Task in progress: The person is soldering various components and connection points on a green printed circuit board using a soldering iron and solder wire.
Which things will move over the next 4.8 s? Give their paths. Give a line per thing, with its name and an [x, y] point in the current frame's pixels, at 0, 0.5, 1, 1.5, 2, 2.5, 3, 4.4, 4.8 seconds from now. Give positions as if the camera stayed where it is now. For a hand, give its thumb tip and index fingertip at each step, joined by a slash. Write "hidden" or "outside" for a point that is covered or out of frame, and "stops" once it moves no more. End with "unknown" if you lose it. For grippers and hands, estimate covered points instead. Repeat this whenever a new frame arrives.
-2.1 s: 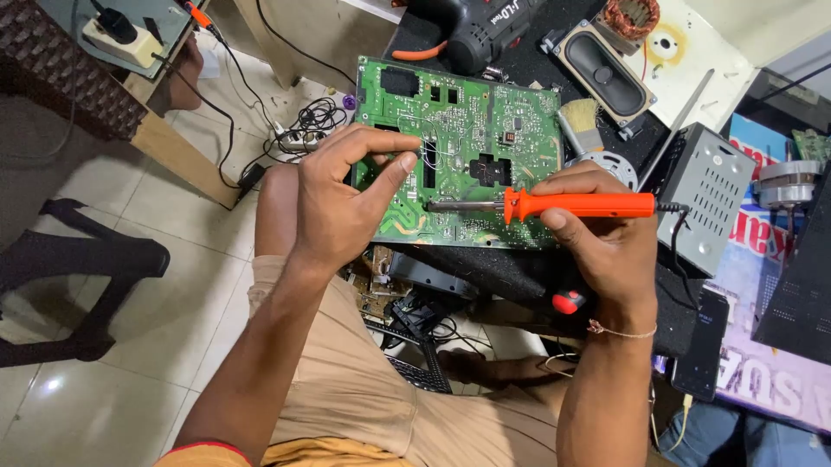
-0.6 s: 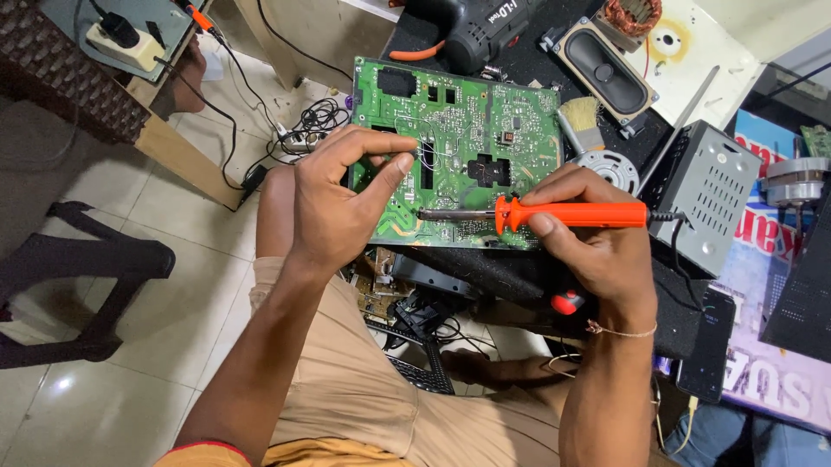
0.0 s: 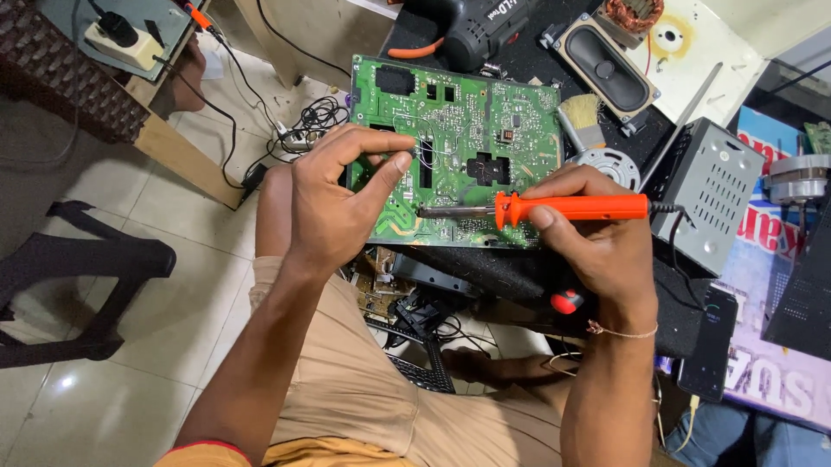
orange soldering iron: [545, 209] [547, 211] [546, 216] [545, 217] [549, 218] [549, 212] [548, 216] [591, 190] [602, 195]
right hand: [531, 209]/[531, 196] [536, 211]/[535, 194] [534, 223]/[532, 202] [536, 220]/[533, 202] [539, 219]/[537, 204] [538, 214]/[538, 195] [537, 219]/[535, 202] [596, 183]/[580, 177] [616, 178]/[589, 187]

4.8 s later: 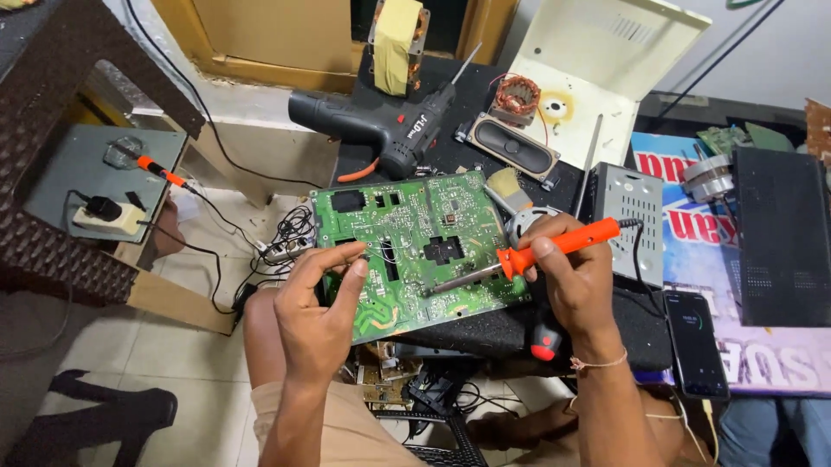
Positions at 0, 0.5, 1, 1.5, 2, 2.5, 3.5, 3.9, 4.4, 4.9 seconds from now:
orange soldering iron: [534, 254] [551, 244] [530, 253] [517, 257] [504, 265] [492, 273] [482, 278] stops
left hand: [360, 262]/[364, 247] [348, 260]/[353, 246] [336, 263]/[341, 248] [333, 262]/[340, 248] [332, 262]/[340, 247] [337, 260]/[342, 247] stops
right hand: [538, 239]/[523, 249] [559, 223]/[547, 239] [535, 235]/[530, 249] [521, 247]/[511, 247] [501, 267]/[495, 250] [486, 284]/[479, 261] [477, 290]/[469, 267] [475, 290]/[467, 268] [476, 286]/[470, 266] [474, 290]/[467, 272]

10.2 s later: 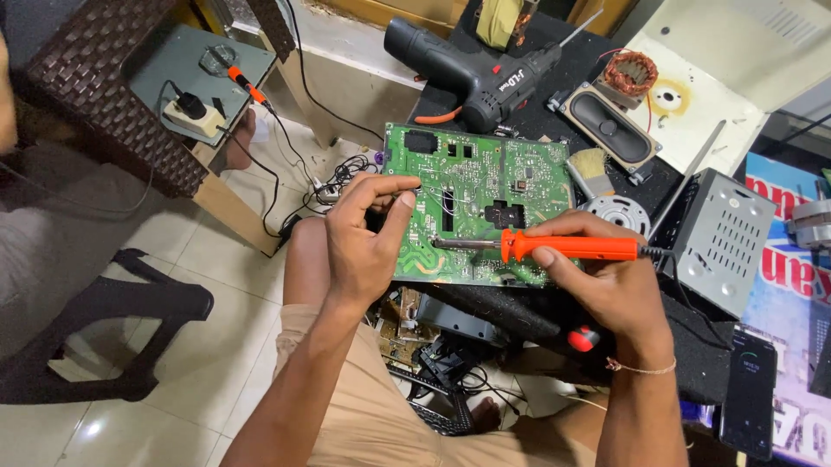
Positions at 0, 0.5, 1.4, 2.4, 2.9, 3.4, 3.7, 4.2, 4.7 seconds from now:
orange soldering iron: [543, 246] [552, 244] [589, 214] [601, 216] [612, 217] [642, 212] [646, 211] [650, 210] [613, 214]
tangled silver solder wire: [444, 201] [442, 203] [445, 202] [449, 204] [462, 173] [476, 140] [480, 107] [483, 114] [480, 132]
left hand: [407, 192]/[418, 180] [406, 195]/[419, 184] [410, 196]/[421, 185] [434, 198]/[443, 178] [455, 208]/[446, 205] [455, 147]/[461, 149] [466, 82]/[460, 91] [492, 73]/[489, 90] [426, 135]/[428, 130]
right hand: [536, 251]/[531, 235] [539, 247]/[537, 230] [573, 219]/[589, 196] [590, 218]/[606, 202] [602, 214]/[615, 200] [639, 208]/[643, 195] [648, 210]/[646, 201] [649, 211]/[649, 201] [606, 212]/[616, 197]

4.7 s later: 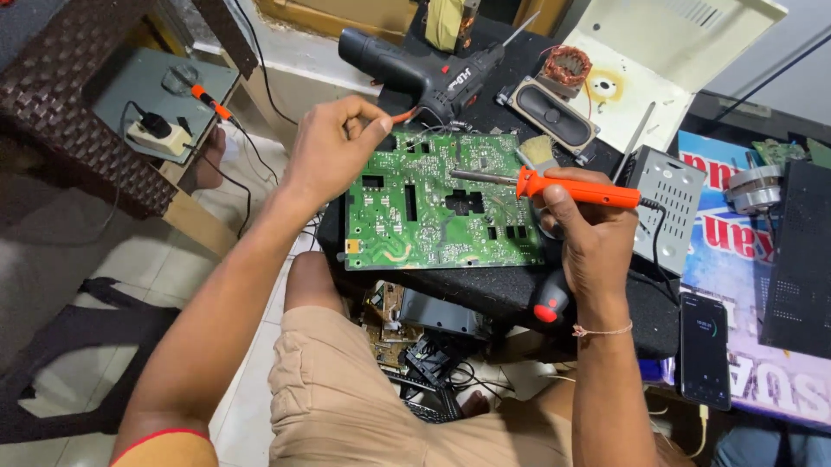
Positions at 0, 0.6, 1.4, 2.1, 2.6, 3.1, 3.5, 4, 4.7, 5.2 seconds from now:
orange soldering iron: [554, 187] [553, 188] [565, 185] [565, 185] [557, 187] [525, 197] [513, 200] [506, 200] [502, 201] [498, 201]
tangled silver solder wire: [432, 125] [438, 130] [444, 150] [418, 131] [407, 131] stops
left hand: [383, 131]/[385, 127] [377, 159]/[344, 168] [423, 150]/[423, 148] [397, 138]/[393, 129] [364, 171]/[332, 189] [374, 189]/[344, 198] [367, 186]/[346, 199] [356, 188]/[330, 180] [351, 178]/[355, 150] [358, 174]/[353, 157]
right hand: [547, 185]/[556, 173] [546, 185]/[554, 173] [560, 182]/[565, 170] [564, 185]/[565, 176] [550, 185]/[560, 173] [511, 202]/[523, 181] [496, 205]/[507, 182] [495, 207]/[505, 183] [491, 207]/[499, 184] [488, 207]/[493, 184]

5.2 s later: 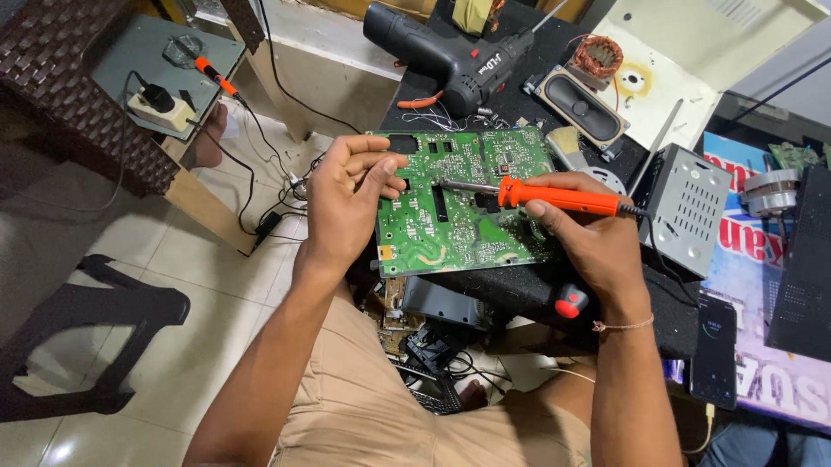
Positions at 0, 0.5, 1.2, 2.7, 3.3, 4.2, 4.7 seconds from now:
left hand: [390, 161]/[384, 143] [404, 164]/[392, 157] [409, 169]/[406, 162] [414, 167]/[420, 156] [423, 177]/[432, 166] stops
right hand: [524, 201]/[530, 178] [522, 200]/[533, 174] [521, 196]/[529, 174] [524, 200]/[533, 176] [527, 202]/[539, 175] [536, 197]/[546, 175] [536, 198]/[547, 174]

